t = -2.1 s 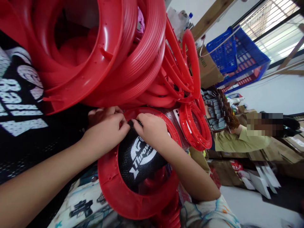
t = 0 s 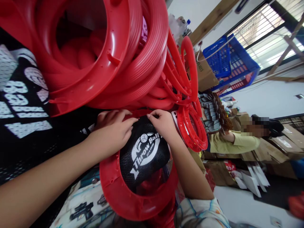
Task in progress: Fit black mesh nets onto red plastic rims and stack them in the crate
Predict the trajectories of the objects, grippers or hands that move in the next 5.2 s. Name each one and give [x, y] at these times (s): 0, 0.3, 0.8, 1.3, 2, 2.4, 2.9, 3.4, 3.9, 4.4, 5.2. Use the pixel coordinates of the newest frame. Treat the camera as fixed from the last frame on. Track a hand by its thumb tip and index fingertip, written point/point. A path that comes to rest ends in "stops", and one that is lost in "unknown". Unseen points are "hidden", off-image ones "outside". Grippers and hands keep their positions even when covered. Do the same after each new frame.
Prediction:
red plastic rim: [140, 165] [141, 165] [141, 166] [142, 171] [141, 173] [141, 174] [141, 174] [141, 174] [141, 173] [141, 173] [105, 222]
black mesh net with white logo: [143, 151] [144, 150] [144, 150] [145, 154] [144, 154] [144, 154] [144, 153] [144, 153] [144, 153] [144, 154] [106, 193]
left hand: [130, 126]/[137, 120] [130, 127]/[137, 120] [130, 128]/[137, 123] [135, 134]/[137, 132] [132, 136]/[144, 126] [132, 138]/[145, 127] [132, 138]/[144, 127] [132, 138]/[144, 127] [132, 138]/[144, 128] [131, 135]/[136, 121] [76, 180]/[60, 124]
right hand: [148, 114]/[148, 118] [147, 114]/[149, 118] [146, 114]/[148, 117] [151, 122]/[150, 121] [151, 121]/[151, 124] [150, 120]/[151, 124] [151, 120]/[152, 124] [150, 119]/[152, 123] [149, 118]/[151, 122] [155, 128]/[157, 125] [116, 140]/[117, 142]

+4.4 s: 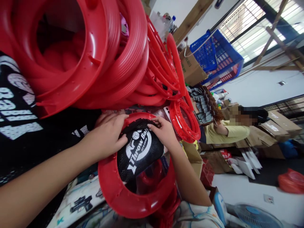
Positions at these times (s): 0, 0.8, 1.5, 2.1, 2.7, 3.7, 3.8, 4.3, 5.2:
red plastic rim: [137, 165] [104, 207] [100, 202] [86, 204] [88, 202] [85, 204] stops
black mesh net with white logo: [139, 148] [103, 183] [97, 187] [87, 185] [88, 182] [89, 180] [89, 181] [91, 181] [92, 181]
left hand: [125, 131]/[128, 117] [72, 172]/[51, 123] [85, 131]/[86, 123] unknown
right hand: [148, 123]/[149, 120] [108, 135]/[109, 137] [100, 142]/[102, 143] [91, 139]/[94, 139] [86, 138]/[94, 140] [105, 135]/[107, 139] [107, 135]/[108, 137] [107, 132]/[107, 136] [106, 131]/[106, 138]

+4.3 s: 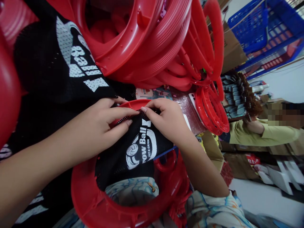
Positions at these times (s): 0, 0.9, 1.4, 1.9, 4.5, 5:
red plastic rim: [128, 165] [128, 165] [128, 166] [127, 166] [130, 169] [133, 173]
black mesh net with white logo: [132, 148] [131, 148] [131, 148] [132, 148] [133, 151] [134, 157]
right hand: [144, 107]/[143, 112] [143, 107]/[143, 114] [152, 113]/[151, 117] [155, 107]/[154, 114] [152, 120]/[157, 120] [156, 125]/[158, 126]

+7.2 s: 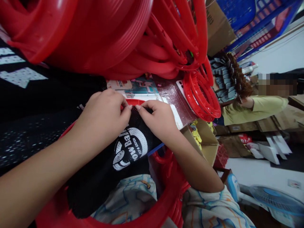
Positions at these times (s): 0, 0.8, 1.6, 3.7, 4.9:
red plastic rim: [109, 171] [111, 172] [111, 169] [105, 175] [105, 171]
black mesh net with white logo: [115, 155] [116, 155] [115, 154] [107, 162] [107, 162]
left hand: [131, 103]/[127, 109] [131, 104]/[124, 112] [133, 113]/[140, 108] [135, 103]/[134, 105] [135, 101]/[127, 108]
right hand: [138, 105]/[138, 111] [138, 104]/[142, 112] [149, 108]/[146, 112] [139, 109]/[139, 116] [145, 106]/[145, 113]

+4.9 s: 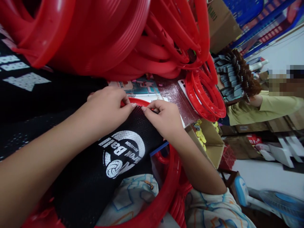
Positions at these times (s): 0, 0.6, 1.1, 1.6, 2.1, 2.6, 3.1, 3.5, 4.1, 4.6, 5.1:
red plastic rim: [105, 171] [105, 172] [105, 172] [106, 173] [104, 169] [110, 171] [112, 173] stops
black mesh net with white logo: [107, 161] [107, 162] [108, 162] [108, 163] [102, 161] [109, 166] [111, 170] [110, 169] [113, 168] stops
left hand: [135, 101]/[128, 109] [133, 102]/[127, 107] [133, 103]/[129, 106] [133, 114]/[143, 110] [107, 104]/[117, 88] [129, 106]/[132, 107] [131, 107]/[132, 109] [131, 103]/[129, 107] [129, 103]/[125, 108] [137, 115]/[141, 111] [132, 116]/[143, 109]
right hand: [145, 107]/[145, 113] [149, 107]/[153, 116] [151, 108]/[153, 115] [152, 111]/[153, 116] [135, 120]/[141, 119] [140, 118]/[141, 111] [141, 112]/[131, 97] [138, 107]/[138, 112] [140, 107]/[142, 110] [153, 107]/[150, 111] [154, 110]/[153, 111]

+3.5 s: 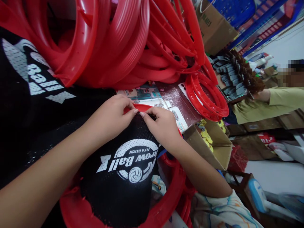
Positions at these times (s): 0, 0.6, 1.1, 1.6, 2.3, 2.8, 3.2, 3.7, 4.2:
black mesh net with white logo: [122, 167] [123, 166] [124, 167] [124, 167] [120, 169] [120, 174] [122, 172] [123, 171] [126, 170]
left hand: [137, 109]/[135, 112] [135, 108]/[132, 113] [142, 118]/[146, 115] [138, 120]/[147, 113] [133, 116]/[142, 107] [137, 113]/[144, 111] [135, 114]/[137, 117] [134, 108]/[134, 113] [134, 107]/[134, 112]
right hand: [143, 112]/[142, 116] [144, 111]/[147, 114] [156, 111]/[154, 115] [157, 113]/[156, 115] [151, 130]/[153, 124] [145, 122]/[143, 124] [144, 111]/[145, 118] [144, 108]/[147, 112] [146, 108]/[149, 111]

